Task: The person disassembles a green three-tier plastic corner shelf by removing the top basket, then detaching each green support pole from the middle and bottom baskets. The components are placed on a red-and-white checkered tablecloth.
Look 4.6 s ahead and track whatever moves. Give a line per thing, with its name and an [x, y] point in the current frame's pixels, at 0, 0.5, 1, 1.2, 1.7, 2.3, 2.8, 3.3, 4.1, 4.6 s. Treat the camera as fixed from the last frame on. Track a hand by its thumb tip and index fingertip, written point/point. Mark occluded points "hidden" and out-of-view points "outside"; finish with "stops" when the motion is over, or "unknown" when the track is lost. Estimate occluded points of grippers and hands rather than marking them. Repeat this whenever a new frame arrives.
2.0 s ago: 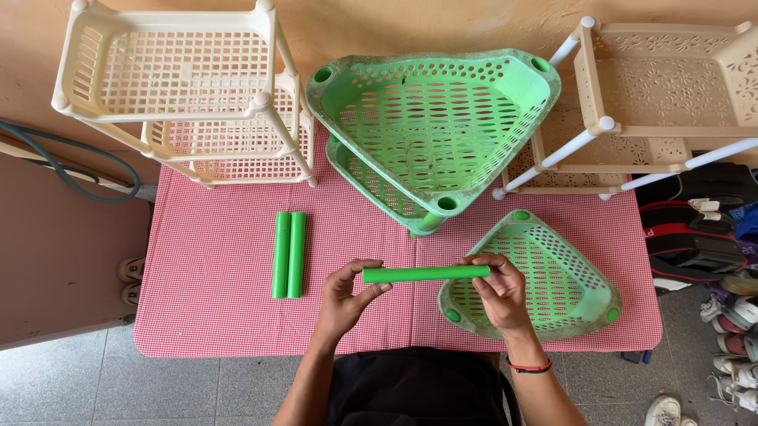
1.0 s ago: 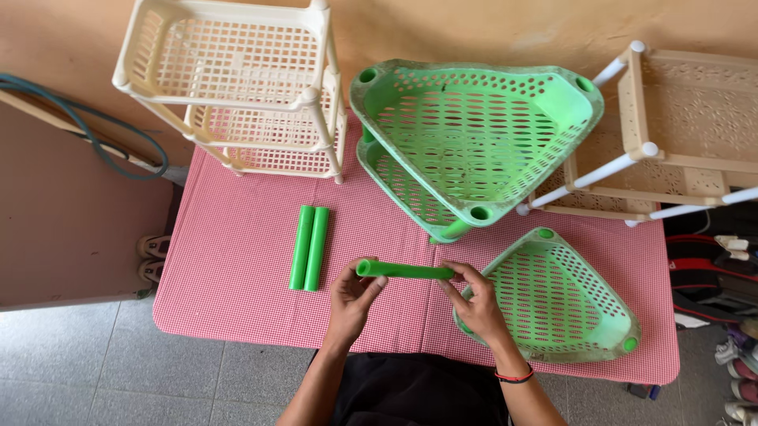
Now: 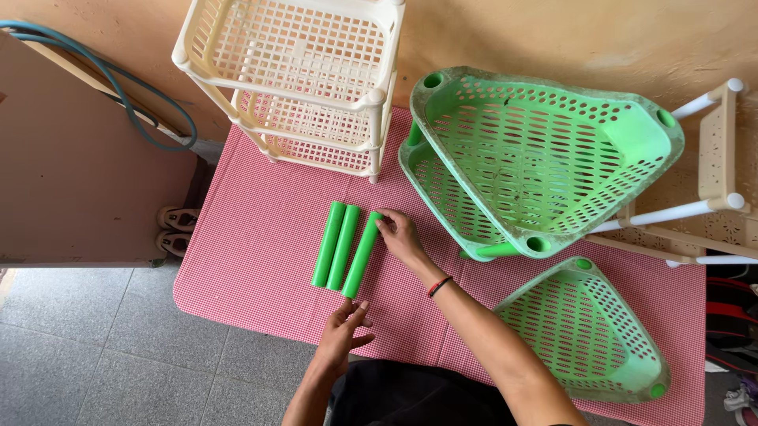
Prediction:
green plastic pole: [361, 254] [358, 250] [389, 254] stops
green two-tier corner shelf: [533, 166] [533, 166] [533, 166] [533, 166] [533, 166] [532, 164] [525, 162] [526, 171] [526, 168] [550, 174]
left hand: [366, 303]/[360, 295] [362, 300]/[349, 285] [365, 297]/[353, 284] [397, 292]/[369, 261] [535, 258]/[519, 224] [495, 245]/[499, 228] [462, 240]/[471, 222] [443, 221]/[444, 193] [452, 212]/[426, 173] [550, 274]/[483, 206]
right hand: [376, 222]/[375, 211] [368, 220]/[370, 205] [376, 243]/[382, 214] [432, 278]/[425, 265] [567, 268]/[567, 256] [590, 229]/[630, 205] [593, 212]/[596, 201] [578, 247]/[588, 235] [570, 257]/[590, 239] [640, 267]/[632, 223]

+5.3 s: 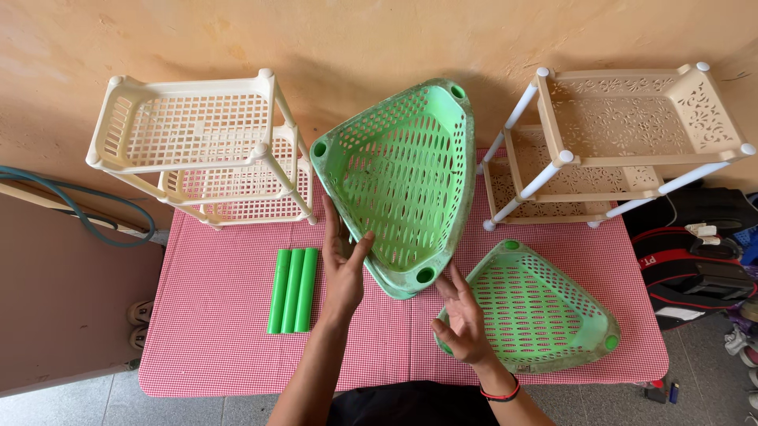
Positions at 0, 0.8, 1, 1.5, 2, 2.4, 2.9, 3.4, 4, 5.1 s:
green two-tier corner shelf: [399, 186] [414, 191] [410, 189] [402, 191] [407, 190] [409, 189] [410, 199] [414, 201] [416, 187] [407, 185]
left hand: [372, 236]/[323, 195] [390, 270]/[362, 226] [365, 259]/[347, 216] [314, 237]/[322, 205] [278, 206]/[312, 185] [332, 237]/[316, 218] [316, 242]/[305, 223] [321, 247]/[309, 231] [350, 246]/[324, 198] [362, 265]/[353, 247]
right hand: [434, 324]/[450, 264] [495, 221]/[492, 202] [500, 205]/[503, 183] [508, 164]/[504, 139] [514, 198]/[520, 169] [514, 218]/[524, 187] [492, 275]/[521, 245] [495, 279]/[526, 247] [514, 230]/[533, 196] [487, 180]/[510, 143]

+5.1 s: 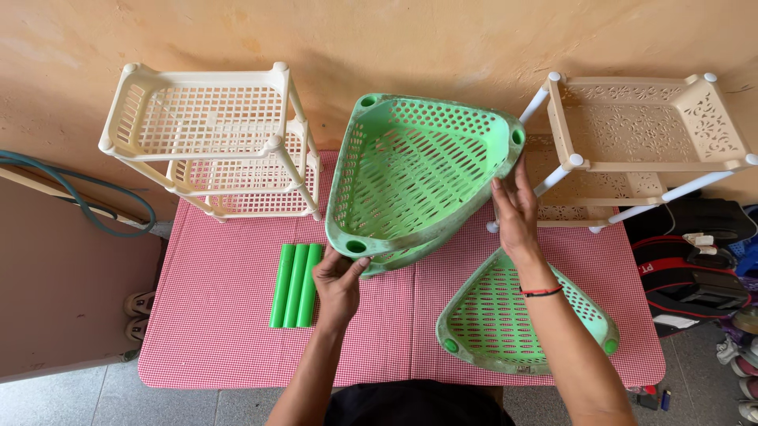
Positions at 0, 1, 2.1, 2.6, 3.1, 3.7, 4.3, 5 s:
green two-tier corner shelf: [415, 185] [433, 171] [433, 171] [433, 170] [421, 197] stops
left hand: [367, 262]/[359, 244] [413, 267]/[370, 237] [415, 261]/[368, 225] [415, 257]/[369, 216] [423, 224]/[361, 169] [412, 205]/[351, 147] [417, 215]/[353, 151] [420, 225]/[357, 179]
right hand: [494, 183]/[517, 147] [429, 259]/[434, 233] [420, 259]/[413, 237] [422, 250]/[417, 225] [430, 196]/[428, 170] [418, 172]/[415, 152] [422, 173]/[419, 150] [430, 187]/[439, 155]

